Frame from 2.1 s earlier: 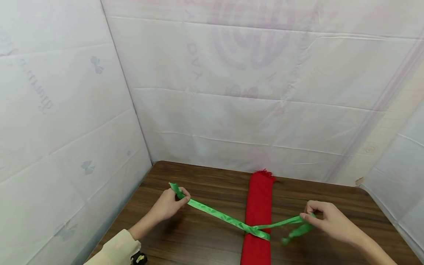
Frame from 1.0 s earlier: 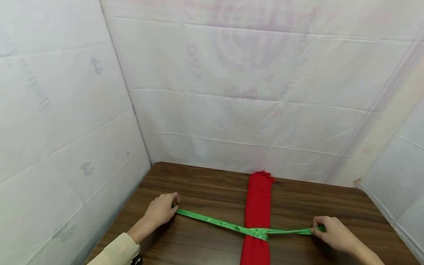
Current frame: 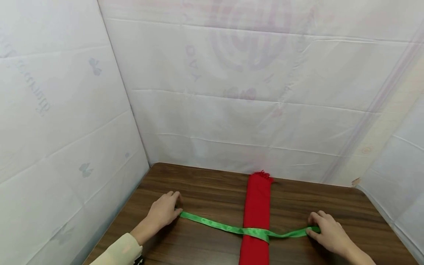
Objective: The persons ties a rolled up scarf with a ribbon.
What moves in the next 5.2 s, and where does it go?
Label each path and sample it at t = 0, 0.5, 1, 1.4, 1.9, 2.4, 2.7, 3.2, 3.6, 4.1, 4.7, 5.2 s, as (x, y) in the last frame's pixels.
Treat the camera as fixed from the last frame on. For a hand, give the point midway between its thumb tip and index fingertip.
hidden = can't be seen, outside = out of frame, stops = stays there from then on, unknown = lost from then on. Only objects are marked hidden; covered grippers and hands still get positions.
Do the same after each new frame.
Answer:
left hand: (175, 207) (182, 211) (192, 221) (196, 228) (201, 227) (200, 225) (201, 226) (199, 228) stops
right hand: (302, 231) (297, 229) (290, 234) (288, 239) (285, 238) (286, 235) stops

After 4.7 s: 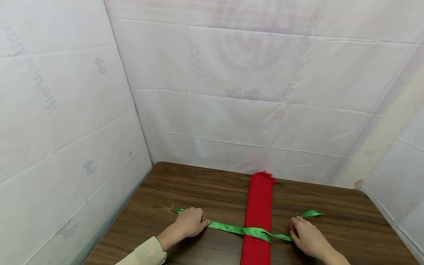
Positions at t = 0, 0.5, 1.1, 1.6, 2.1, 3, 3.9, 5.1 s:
left hand: (199, 225) (199, 226) (199, 225) (199, 225) (207, 217) (214, 209) (219, 207) (226, 205)
right hand: (287, 234) (288, 233) (288, 234) (284, 227) (280, 219) (276, 216) (273, 213) (268, 210)

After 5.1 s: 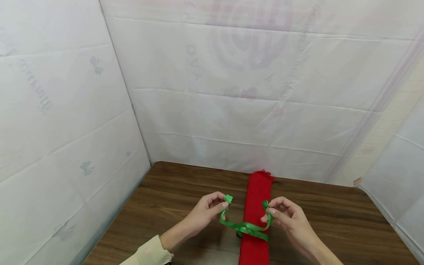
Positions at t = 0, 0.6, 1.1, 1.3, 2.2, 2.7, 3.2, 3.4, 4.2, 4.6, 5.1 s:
left hand: (223, 205) (225, 211) (220, 212) (222, 212) (229, 212) (231, 213) (236, 213) (237, 215) (241, 216) (240, 213) (238, 212)
right hand: (265, 210) (263, 214) (264, 219) (264, 217) (260, 215) (256, 214) (253, 214) (252, 214) (249, 214) (247, 215) (247, 217)

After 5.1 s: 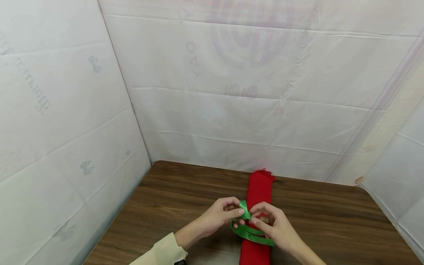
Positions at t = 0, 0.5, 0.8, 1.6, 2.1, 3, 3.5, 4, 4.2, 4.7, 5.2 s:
green satin ribbon: (249, 232) (249, 232) (249, 231) (250, 232) (251, 230) (249, 227) (249, 223) stops
left hand: (239, 212) (240, 213) (237, 210) (233, 207) (232, 207) (230, 208) (229, 208) (232, 207) (233, 207) (236, 208) (238, 210)
right hand: (247, 217) (245, 217) (246, 219) (252, 216) (254, 216) (256, 214) (256, 213) (252, 216) (251, 217) (247, 220) (245, 217)

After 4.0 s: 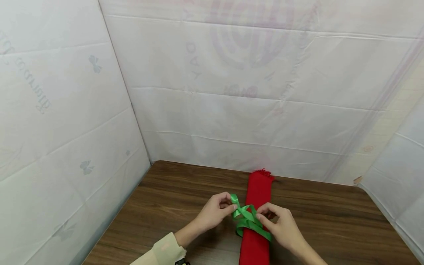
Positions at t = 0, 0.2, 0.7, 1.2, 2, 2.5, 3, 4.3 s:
left hand: (231, 207) (232, 207) (236, 207) (237, 209) (241, 213) (242, 215) (243, 219) (235, 212)
right hand: (252, 216) (251, 216) (247, 220) (245, 217) (245, 227) (246, 224) (246, 219) (254, 213)

